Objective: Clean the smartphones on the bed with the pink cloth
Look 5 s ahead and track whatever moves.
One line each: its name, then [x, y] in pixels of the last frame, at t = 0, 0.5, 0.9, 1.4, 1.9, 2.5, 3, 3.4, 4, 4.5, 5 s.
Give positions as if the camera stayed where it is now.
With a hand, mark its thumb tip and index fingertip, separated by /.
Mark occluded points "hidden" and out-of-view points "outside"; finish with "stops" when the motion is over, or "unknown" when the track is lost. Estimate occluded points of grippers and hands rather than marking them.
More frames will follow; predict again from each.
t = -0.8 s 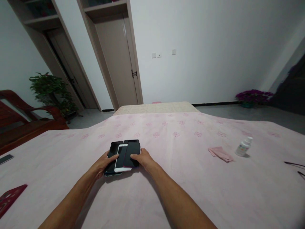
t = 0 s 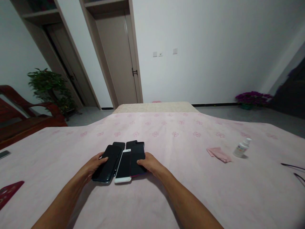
pink cloth: [219, 155] [219, 155] [219, 155] [219, 155] [219, 155] [214, 151] [175, 160] [172, 162] [173, 162] [180, 157] [171, 159]
black smartphone with purple-pink edge: [137, 163] [136, 161] [139, 158] [149, 159] [151, 157] stops
stack of dark smartphones: [108, 164] [118, 164] [117, 166] stops
bunch of black and white smartphones: [128, 165] [130, 164] [139, 155] stops
left hand: [112, 157]/[111, 153] [124, 157]/[123, 150] [142, 175]/[140, 157] [153, 175]/[154, 161] [162, 170]/[162, 159] [160, 169]/[164, 160] [175, 154]/[174, 151] [169, 153]/[170, 155] [171, 155]/[172, 157] [169, 156]/[163, 149] [169, 153]/[172, 153]
right hand: [137, 164]/[136, 160] [138, 169]/[137, 164] [154, 167]/[149, 163] [165, 168]/[159, 165] [198, 152]/[192, 146] [216, 151]/[217, 150] [177, 151]/[171, 156] [171, 161]/[167, 153] [177, 157]/[173, 151] [187, 147]/[183, 145] [175, 155]/[171, 152]

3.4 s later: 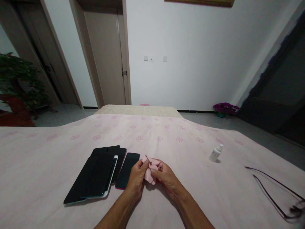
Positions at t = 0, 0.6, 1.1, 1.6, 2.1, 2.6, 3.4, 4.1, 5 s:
pink cloth: [152, 170] [152, 171] [161, 164] [151, 168] [148, 168] [146, 169] [145, 171] [145, 170] [145, 167]
small white spray bottle: [216, 153] [216, 153] [216, 153] [216, 153] hidden hidden [173, 163] [173, 170] [162, 177]
left hand: [150, 160]/[151, 161] [152, 162]/[153, 164] [150, 164]/[145, 155] [150, 160]/[154, 160] [143, 163]/[145, 158] [144, 162]/[146, 157] [147, 159]/[149, 156] [147, 158]/[147, 152] [140, 153]/[146, 149]
right hand: [150, 169]/[148, 160] [158, 165]/[155, 157] [168, 153]/[165, 151] [155, 162]/[152, 159] [215, 147]/[223, 143] unknown

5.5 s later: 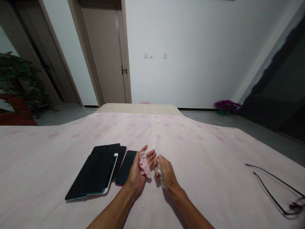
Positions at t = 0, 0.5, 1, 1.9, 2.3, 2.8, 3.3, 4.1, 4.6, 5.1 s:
small white spray bottle: [161, 174] [160, 173] [160, 174] [160, 172] [159, 172] [159, 171] [159, 169] [163, 167] [165, 166] [183, 154]
left hand: [140, 151]/[146, 147] [142, 152]/[147, 147] [143, 152]/[147, 147] [141, 152]/[147, 147] [141, 152]/[148, 147] [141, 152]/[148, 147] [141, 152]/[146, 147] [140, 152]/[146, 148] [140, 152]/[146, 147] [146, 156]/[145, 150]
right hand: [160, 155]/[155, 165] [158, 156]/[156, 165] [157, 156]/[155, 165] [158, 155]/[156, 166] [157, 155]/[156, 164] [156, 154]/[155, 164] [158, 154]/[158, 163] [162, 153]/[159, 159] [165, 153]/[160, 158] [177, 151]/[179, 150]

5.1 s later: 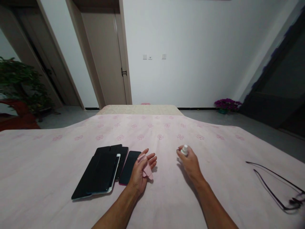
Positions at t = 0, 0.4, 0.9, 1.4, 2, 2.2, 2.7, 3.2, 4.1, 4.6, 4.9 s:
pink cloth: [147, 169] [147, 166] [147, 168] [145, 167] [147, 167] [151, 167] [158, 159] [158, 158] [160, 157] stops
small white spray bottle: [184, 153] [221, 152] [221, 153] stops
black smartphone with purple-pink edge: [129, 167] [129, 167] [129, 167] [129, 167] [129, 167] [129, 167] [133, 161] [134, 159] [142, 164] [145, 161] [145, 161]
left hand: [148, 156]/[147, 150] [144, 153]/[148, 151] [145, 154]/[150, 152] [142, 153]/[149, 153] [144, 156]/[151, 152] [148, 156]/[152, 152] [141, 177]/[138, 162] [138, 173]/[140, 159] [139, 174]/[140, 157] [141, 158]/[147, 157] [143, 162]/[144, 156]
right hand: [178, 151]/[180, 149] [213, 147]/[217, 145] unknown

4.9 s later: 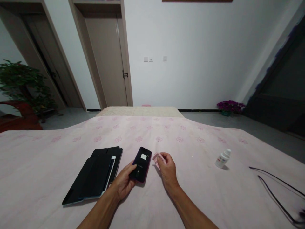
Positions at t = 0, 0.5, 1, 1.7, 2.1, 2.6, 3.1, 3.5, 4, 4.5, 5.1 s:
pink cloth: [158, 159] [158, 158] [166, 156] [165, 155] [155, 160] [151, 157] [150, 156] [150, 158] [149, 159] [144, 161] [149, 155]
black smartphone with purple-pink edge: [141, 165] [140, 165] [142, 158] [148, 165] [151, 172] stops
left hand: [139, 165]/[141, 159] [137, 163]/[139, 157] [139, 168]/[142, 157] [146, 176]/[149, 164] [147, 192]/[154, 176] [148, 186]/[152, 177] [147, 187]/[152, 177] [146, 187]/[151, 177] [146, 187]/[151, 178] [143, 186]/[148, 176] [143, 186]/[148, 176]
right hand: [159, 156]/[159, 155] [158, 156]/[158, 155] [166, 151]/[167, 152] [163, 154]/[163, 153] [157, 165]/[152, 158] [153, 159]/[149, 156] [153, 157]/[149, 155] [154, 162]/[149, 160] [152, 162]/[147, 159] [148, 163]/[143, 161] [152, 158]/[148, 157]

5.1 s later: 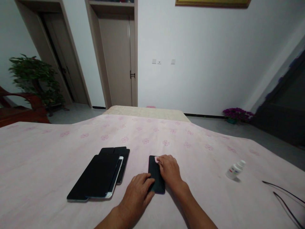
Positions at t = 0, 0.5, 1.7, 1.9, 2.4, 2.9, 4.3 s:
pink cloth: [157, 159] [158, 160] [154, 165] [154, 165] [153, 168] [154, 169] [156, 163]
right hand: [160, 162]/[156, 160] [162, 163]/[157, 161] [159, 168]/[153, 167] [159, 168]/[153, 167] [159, 171]/[154, 172] [160, 171]/[155, 171] [162, 168]/[157, 167]

